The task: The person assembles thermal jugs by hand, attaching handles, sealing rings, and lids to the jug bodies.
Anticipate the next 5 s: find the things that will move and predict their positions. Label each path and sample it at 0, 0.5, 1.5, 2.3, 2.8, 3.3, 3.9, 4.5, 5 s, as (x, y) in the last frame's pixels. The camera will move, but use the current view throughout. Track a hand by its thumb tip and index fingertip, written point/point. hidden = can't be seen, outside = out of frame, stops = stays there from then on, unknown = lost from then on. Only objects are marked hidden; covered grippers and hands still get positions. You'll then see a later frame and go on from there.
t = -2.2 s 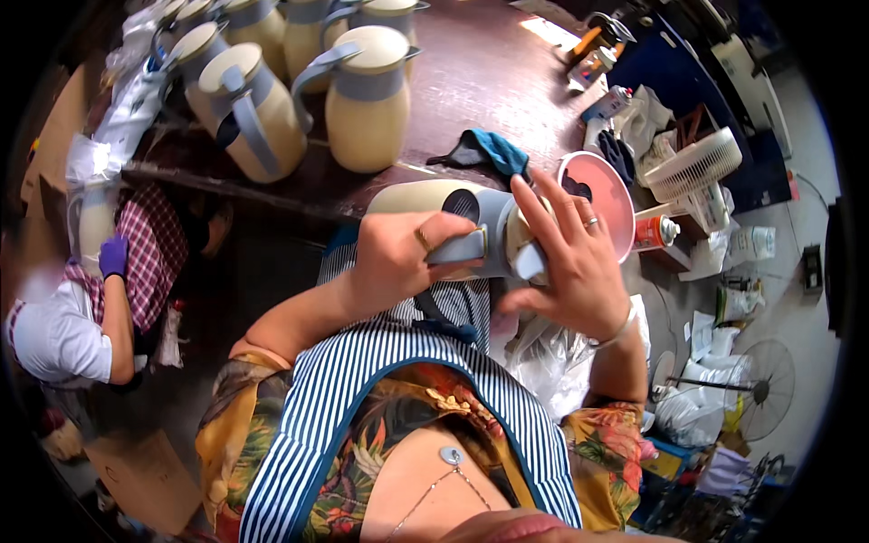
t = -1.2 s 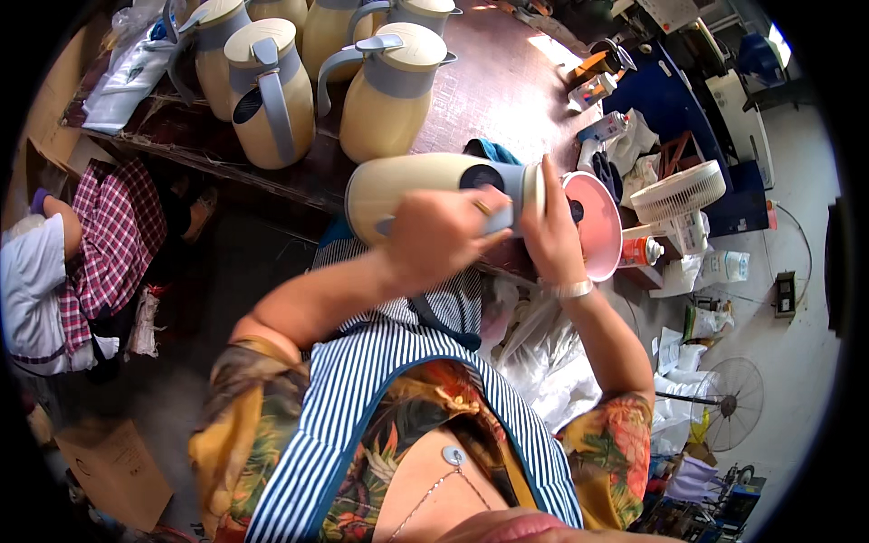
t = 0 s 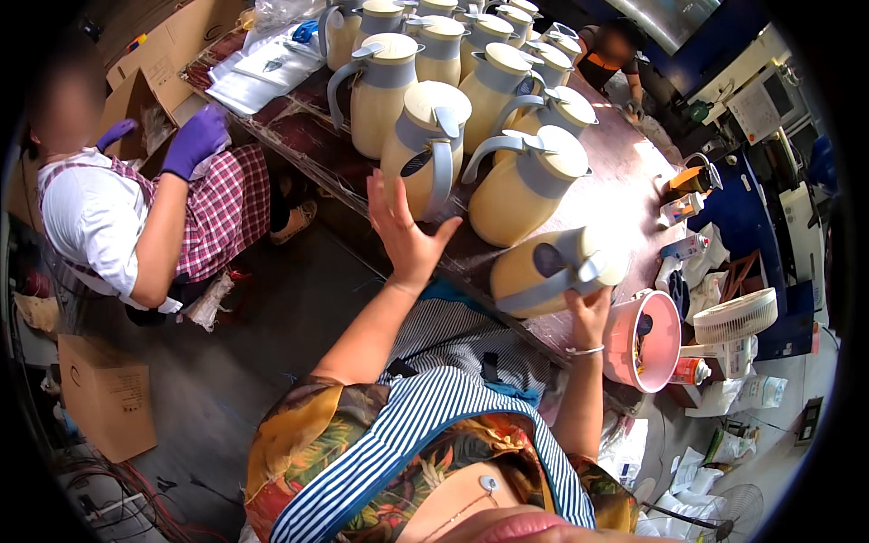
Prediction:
cream thermal jug with grey handle: (550, 271) (505, 188) (514, 152) stops
cream jug lid with grey lever: (603, 257) (541, 150) (544, 113) stops
cream thermal jug with grey handle and lid: (424, 149) (353, 98) (377, 92) stops
cream thermal jug with grey handle: hidden hidden hidden (596, 81) (594, 233) (593, 257) (595, 274) stops
round dark hang tag with gold string: hidden hidden hidden hidden hidden hidden (626, 333) (538, 332) (605, 271)
left hand: (457, 214)/(400, 178) (360, 157)/(323, 131) (534, 258)/(546, 243) (538, 267)/(550, 240) (560, 200)/(551, 175) (522, 293)/(518, 287) (526, 287)/(529, 287) (488, 294)/(490, 300) (589, 261)/(604, 253)
right hand: (565, 289)/(593, 259) (520, 196)/(545, 172) (529, 204)/(532, 191) (611, 90)/(617, 82) (620, 264)/(615, 249) (633, 320)/(641, 311) (631, 346)/(639, 343) (544, 332)/(550, 329) (608, 266)/(617, 260)

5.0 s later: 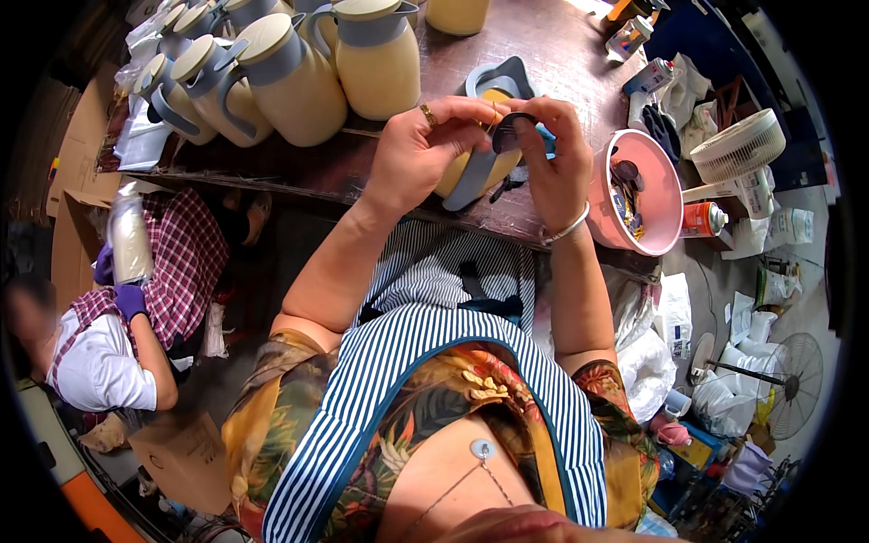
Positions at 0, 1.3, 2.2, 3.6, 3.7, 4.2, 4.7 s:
cream thermal jug with grey handle: (482, 143) (482, 143) (441, 152) (383, 250) (363, 217) (378, 164) (403, 195)
round dark hang tag with gold string: (512, 133) (449, 130) (350, 110) (397, 170) (405, 169) (450, 127) hidden
cream jug lid with grey lever: hidden hidden hidden (463, 216) (474, 180) (518, 139) (500, 143)
left hand: (480, 130)/(495, 112) (428, 114)/(521, 76) (361, 136)/(355, 144) (415, 234)/(396, 210) (431, 222)/(401, 211) (461, 181)/(447, 170) (467, 164)/(438, 145)
right hand: (519, 125)/(527, 113) (448, 143)/(461, 105) (569, 266)/(567, 262) (467, 271)/(427, 200) (455, 193)/(464, 115) (495, 104)/(503, 78) (475, 129)/(454, 70)

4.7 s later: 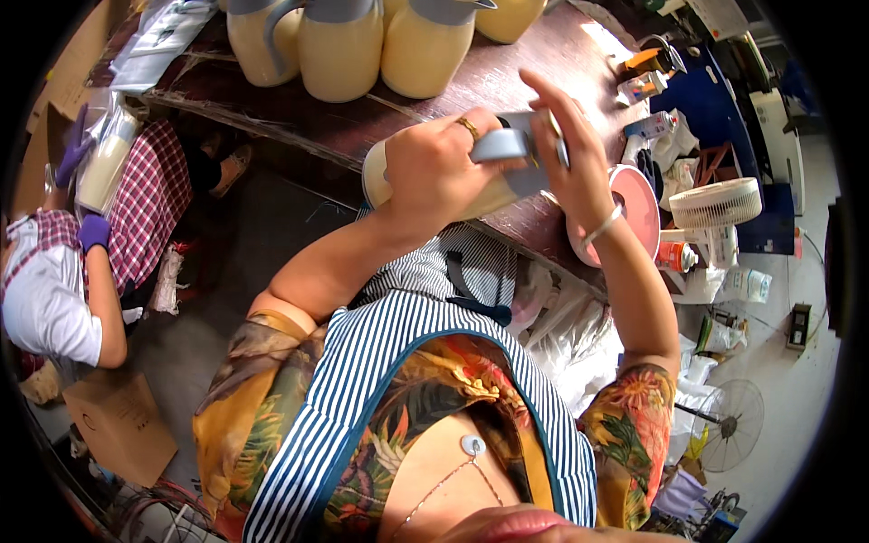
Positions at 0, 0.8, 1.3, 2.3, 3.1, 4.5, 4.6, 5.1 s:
cream thermal jug with grey handle: (462, 170) (469, 137) (461, 131) (465, 119) (461, 131) (430, 145) (438, 147) (453, 151)
cream jug lid with grey lever: (549, 149) (505, 62) (493, 55) (493, 41) (487, 51) (413, 36) (424, 35) (459, 38)
round grey jug base cap: hidden hidden hidden hidden hidden (448, 244) (453, 248) (461, 262)
left hand: (516, 160)/(496, 134) (466, 97)/(445, 97) (451, 89)/(432, 91) (458, 75)/(431, 83) (452, 90)/(427, 98) (359, 70)/(366, 86) (371, 69)/(381, 85) (418, 87)/(407, 93)
right hand: (528, 131)/(529, 74) (509, 135)/(518, 102) (489, 138)/(510, 94) (484, 129)/(512, 85) (477, 140)/(503, 93) (480, 143)/(481, 108) (481, 145)/(488, 108) (439, 190)/(468, 117)

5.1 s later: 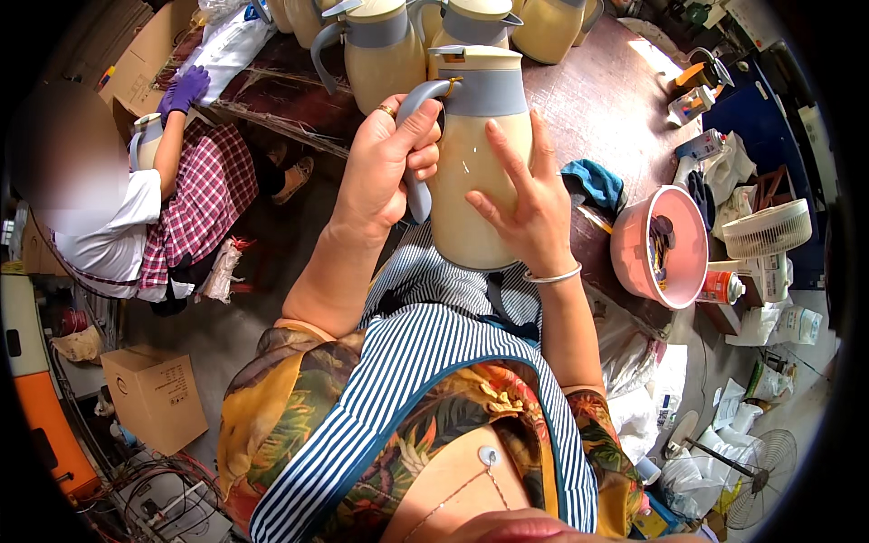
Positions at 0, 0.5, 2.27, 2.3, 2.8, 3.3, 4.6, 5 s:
cream thermal jug with grey handle: (481, 163) (485, 155) (518, 147) (520, 145) (522, 131) (538, 146) (504, 203) (516, 241)
round dark hang tag with gold string: hidden hidden (442, 186) (447, 133) (417, 126) hidden hidden hidden
cream jug lid with grey lever: (478, 56) (488, 48) (554, 107) (556, 105) (553, 86) (558, 104) (551, 159) (577, 213)
left hand: (433, 100)/(430, 108) (442, 99)/(438, 102) (463, 179)/(450, 170) (462, 177)/(452, 172) (419, 150)/(418, 130) (533, 137)/(520, 97) (496, 180)/(509, 130) (526, 217)/(535, 172)
right hand: (468, 199)/(488, 129) (474, 195)/(502, 136) (526, 137)/(591, 106) (527, 135)/(593, 106) (561, 184)/(570, 175) (549, 134)/(610, 102) (609, 221)/(584, 160) (576, 186)/(536, 148)

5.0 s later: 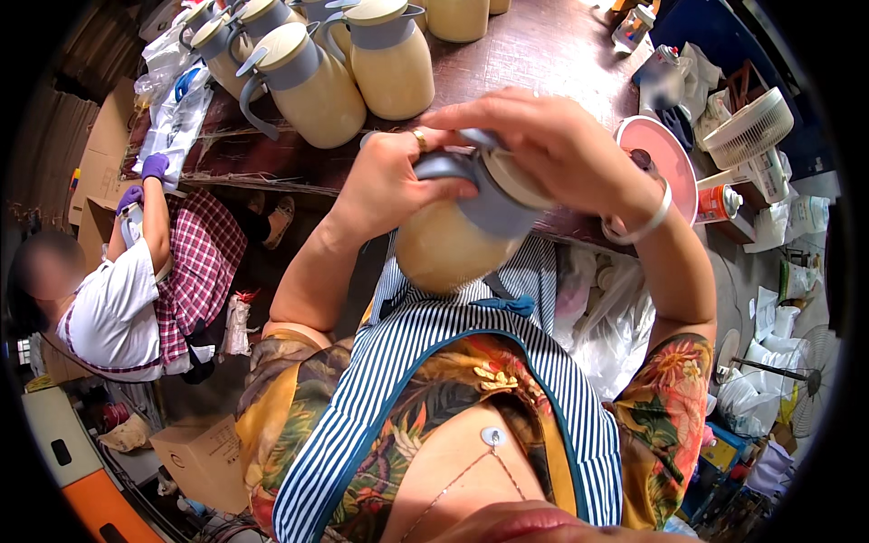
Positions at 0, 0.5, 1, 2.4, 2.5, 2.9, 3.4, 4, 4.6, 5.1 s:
cream thermal jug with grey handle: (466, 221) (452, 206) (448, 142) (482, 190) (489, 188) (353, 220) (381, 164) (304, 239) (621, 58) (644, 95)
cream jug lid with grey lever: (519, 174) (536, 87) (553, 133) stops
round grey jug base cap: hidden hidden (537, 193) (597, 168) (598, 161) (575, 148) (599, 60) stops
left hand: (470, 195)/(468, 147) (422, 148)/(417, 124) (340, 133)/(344, 121) (418, 253)/(375, 180) (414, 215)/(405, 179) (287, 239)/(310, 236) (328, 248)/(329, 251) (315, 332)/(312, 327) (316, 244)/(329, 244) (401, 167)/(386, 148)
right hand: (503, 148)/(448, 126) (542, 90)/(535, 65) (574, 152)/(526, 132) (613, 178)/(576, 155) (611, 176)/(572, 154) (557, 188)/(565, 137) (425, 304)/(429, 229) (385, 282)/(359, 241) (720, 119)/(712, 123) (688, 81)/(689, 96)

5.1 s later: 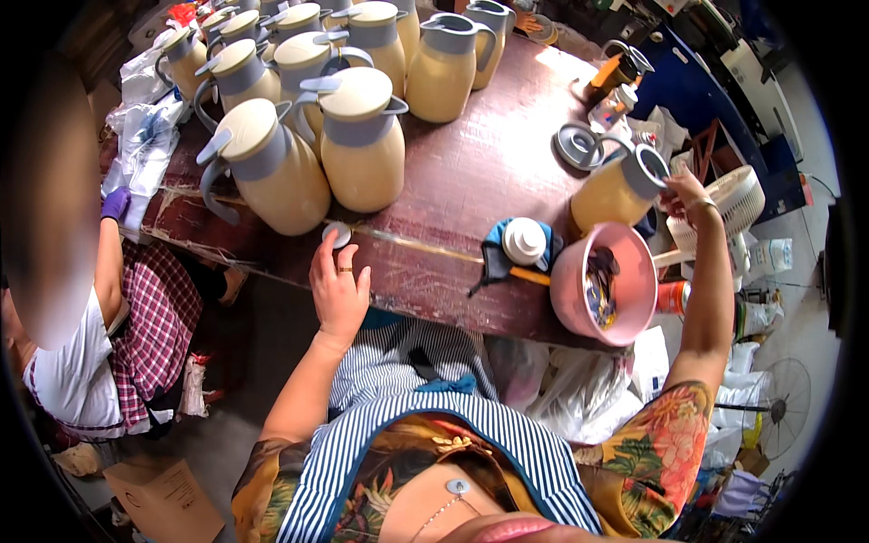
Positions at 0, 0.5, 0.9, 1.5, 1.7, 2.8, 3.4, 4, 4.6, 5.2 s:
cream thermal jug with grey handle: (618, 190) (498, 116) stops
round dark hang tag with gold string: (337, 235) (381, 248) (380, 245) (356, 269) (381, 306) (494, 250) hidden hidden (393, 321) (395, 357)
cream jug lid with grey lever: (524, 240) (524, 240) (524, 240) (524, 240) (524, 240) (524, 240) (524, 240) (519, 230) (463, 280) (460, 339)
cream thermal jug with grey handle: (444, 69) (444, 69) (467, 58) (461, 244) (464, 244) (464, 244) (461, 243) (410, 251) (418, 298) (412, 334)
left hand: (367, 269)/(354, 248) (390, 281)/(392, 259) (392, 276)/(392, 248) (349, 263)/(351, 255) (362, 298)/(363, 287) (486, 261)/(485, 224) (433, 178)/(473, 162) (379, 261)/(362, 234) (410, 305)/(393, 270) (415, 343)/(404, 304)
right hand: (664, 176)/(663, 191) (509, 48)/(486, 19) (526, 42)/(533, 40) (482, 266)/(512, 263) (453, 334)/(478, 313) (482, 251)/(494, 243) (447, 267)/(475, 234) (505, 249)/(519, 214) (482, 343)/(555, 233) (463, 363)/(446, 272)

